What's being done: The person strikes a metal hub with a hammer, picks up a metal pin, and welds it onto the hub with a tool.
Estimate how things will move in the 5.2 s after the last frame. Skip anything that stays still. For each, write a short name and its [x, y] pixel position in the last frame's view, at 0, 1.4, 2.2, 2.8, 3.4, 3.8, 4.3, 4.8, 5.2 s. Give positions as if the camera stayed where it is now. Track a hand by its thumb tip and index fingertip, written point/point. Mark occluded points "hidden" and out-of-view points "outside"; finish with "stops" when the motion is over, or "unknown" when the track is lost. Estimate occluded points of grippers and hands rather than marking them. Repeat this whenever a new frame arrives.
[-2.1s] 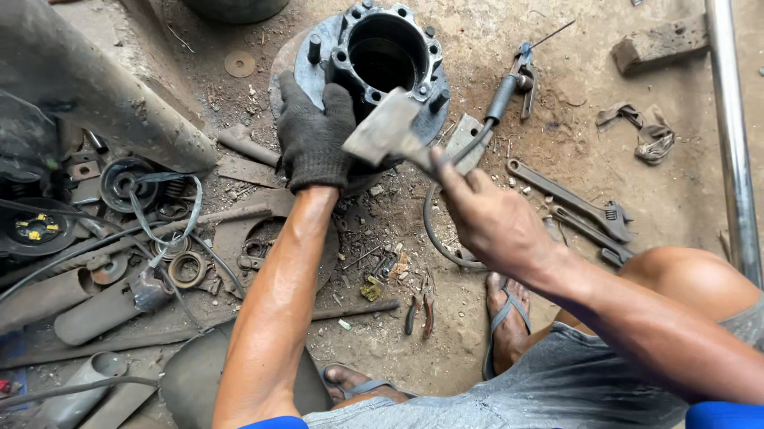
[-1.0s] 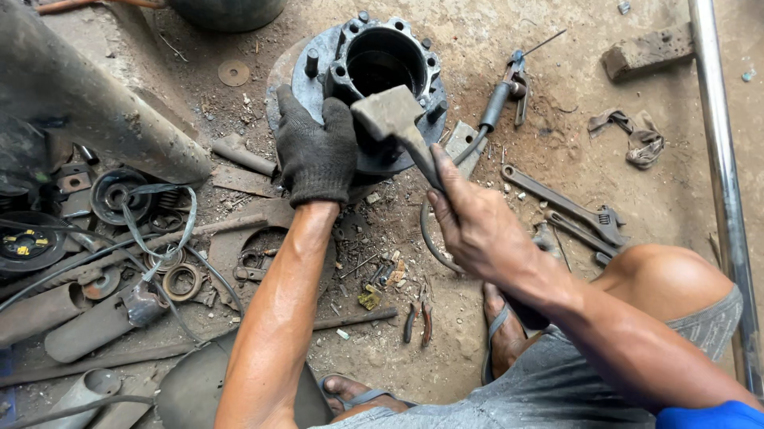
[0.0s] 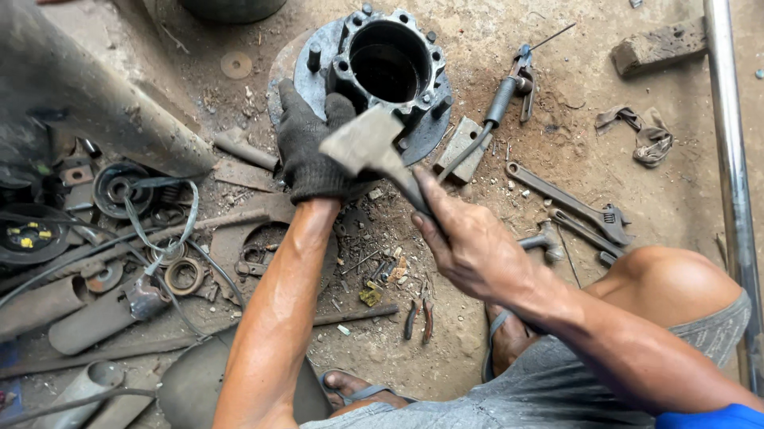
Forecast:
heavy hammer with black handle: [415, 194] [515, 75] [516, 84] [503, 106] [505, 181] [536, 149] [526, 122] [505, 86] [511, 76]
left hand: [337, 109]/[283, 86] [332, 99]/[286, 82] [335, 89]/[296, 62] [331, 91]/[298, 71] [326, 94]/[291, 72] [328, 98]/[306, 69] [331, 91]/[294, 70] [325, 95]/[285, 78] [323, 94]/[284, 71]
right hand: [430, 211]/[429, 157] [500, 87]/[514, 125] [508, 92]/[517, 125] [496, 106]/[500, 115] [516, 194]/[529, 176] [542, 138]/[557, 119] [546, 156]/[550, 140] [518, 94]/[517, 99] [520, 95]/[517, 100]

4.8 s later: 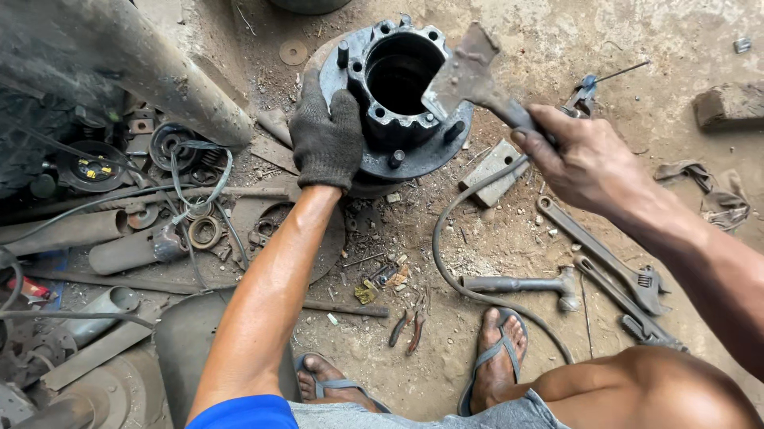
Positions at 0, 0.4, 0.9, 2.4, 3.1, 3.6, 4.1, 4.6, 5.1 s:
heavy hammer with black handle: [519, 119] [529, 110] [518, 130] [384, 194] [378, 205] [391, 189] [391, 199] [384, 205] [485, 180]
right hand: [529, 130]/[533, 134] [533, 131]/[534, 135] [526, 144]/[522, 147] [380, 238]/[386, 181] [385, 244]/[385, 188] [383, 229]/[388, 176] [398, 238]/[401, 185] [386, 236]/[391, 191] [470, 219]/[474, 228]

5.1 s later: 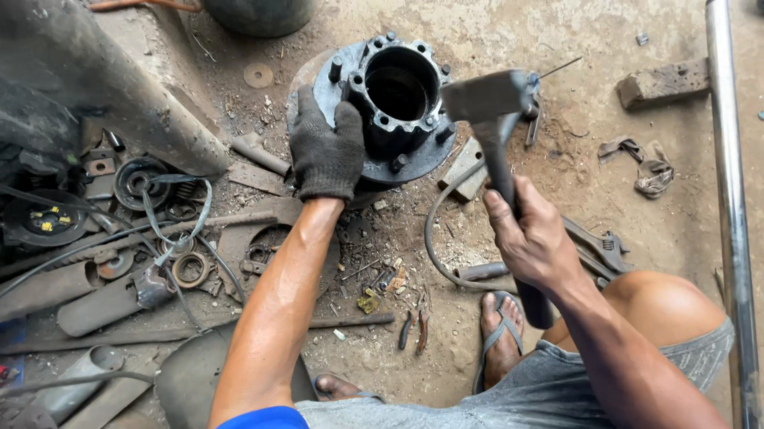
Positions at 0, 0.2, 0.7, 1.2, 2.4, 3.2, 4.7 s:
heavy hammer with black handle: [499, 169] [571, 134] [636, 155] [526, 167] [499, 141] [509, 136] [508, 122]
right hand: [492, 206]/[494, 215] [563, 187]/[554, 194] [591, 193]/[566, 200] [503, 201]/[500, 214] [502, 154]/[503, 180] [516, 133]/[507, 133] [510, 140]/[517, 174]

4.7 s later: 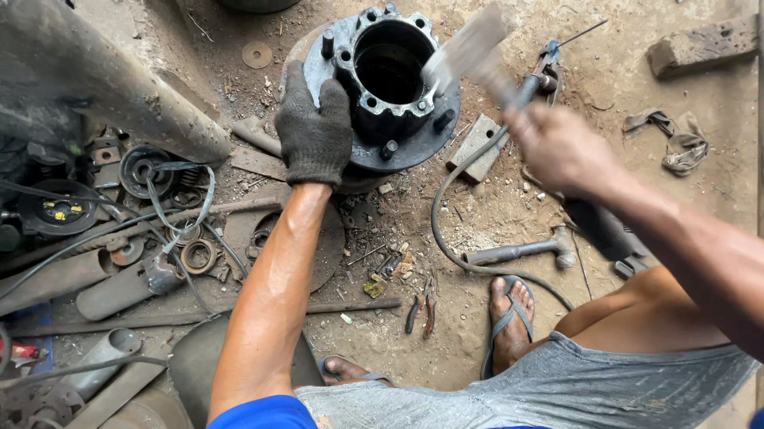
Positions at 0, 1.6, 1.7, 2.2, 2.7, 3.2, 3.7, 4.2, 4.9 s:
heavy hammer with black handle: [511, 101] [544, 239] [526, 241] [377, 274] stops
left hand: [328, 88]/[304, 70] [252, 149]/[233, 173] [252, 224]/[261, 217] [252, 243]/[257, 241] [230, 326]/[216, 309] [199, 377]/[192, 363] [194, 389]/[187, 375] [197, 390]/[191, 373] [210, 380]/[203, 365]
right hand: [514, 121]/[522, 158] [549, 251]/[568, 270] [537, 255]/[559, 271] [550, 256]/[558, 259] [321, 270]/[287, 254] [283, 246]/[281, 237] [287, 251]/[288, 250] [285, 250]/[287, 243] [284, 262]/[287, 254]

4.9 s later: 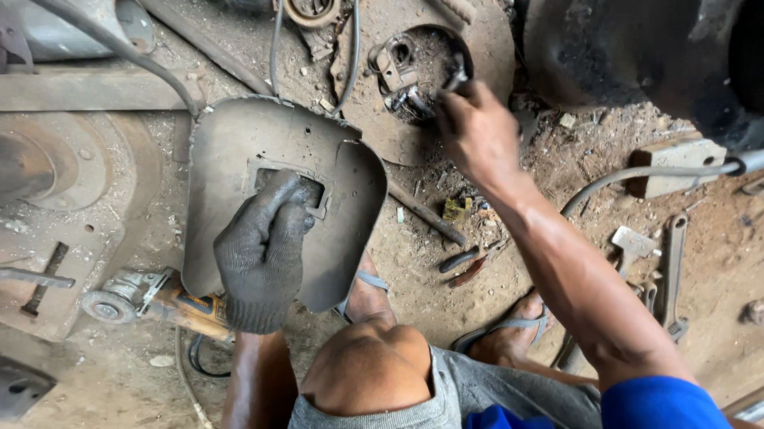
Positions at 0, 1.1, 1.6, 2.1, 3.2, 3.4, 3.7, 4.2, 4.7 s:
short metal pin: [457, 76] [485, 105] [483, 144] [463, 160] [434, 182] [446, 184] [441, 177] [566, 196] outside
left hand: [293, 212]/[291, 183] [303, 210]/[302, 183] [386, 210]/[387, 173] [438, 195]/[438, 167] [405, 181]/[406, 152] [418, 189]/[416, 162] [420, 202]/[421, 176] [533, 226]/[530, 208] outside
right hand: [436, 116]/[441, 107] [483, 112]/[486, 127] [483, 160]/[484, 142] [478, 182]/[478, 157] [451, 217]/[433, 195] [476, 200]/[453, 182] [489, 192]/[467, 172] [629, 293]/[604, 294] [745, 320]/[728, 319]

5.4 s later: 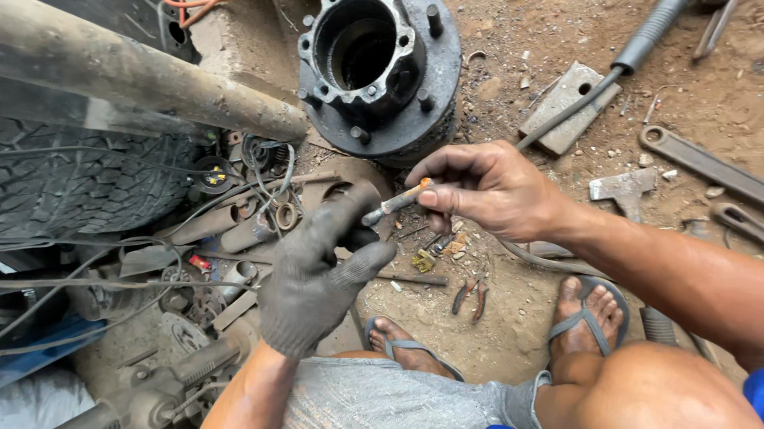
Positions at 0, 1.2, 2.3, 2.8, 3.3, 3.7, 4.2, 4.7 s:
welding electrode holder with rod: [657, 26] [669, 11] [519, 159] [505, 156] [500, 152] stops
short metal pin: [399, 201] [347, 85] [338, 105] [345, 102] stops
left hand: [388, 258]/[369, 198] [329, 105]/[325, 109] [319, 122]/[313, 109] stops
right hand: [425, 207]/[409, 195] [653, 36]/[637, 22] [524, 222]/[536, 184] [508, 214]/[520, 190] [503, 214]/[519, 195] [506, 215]/[521, 194] [505, 214]/[518, 191] [503, 216]/[515, 186]

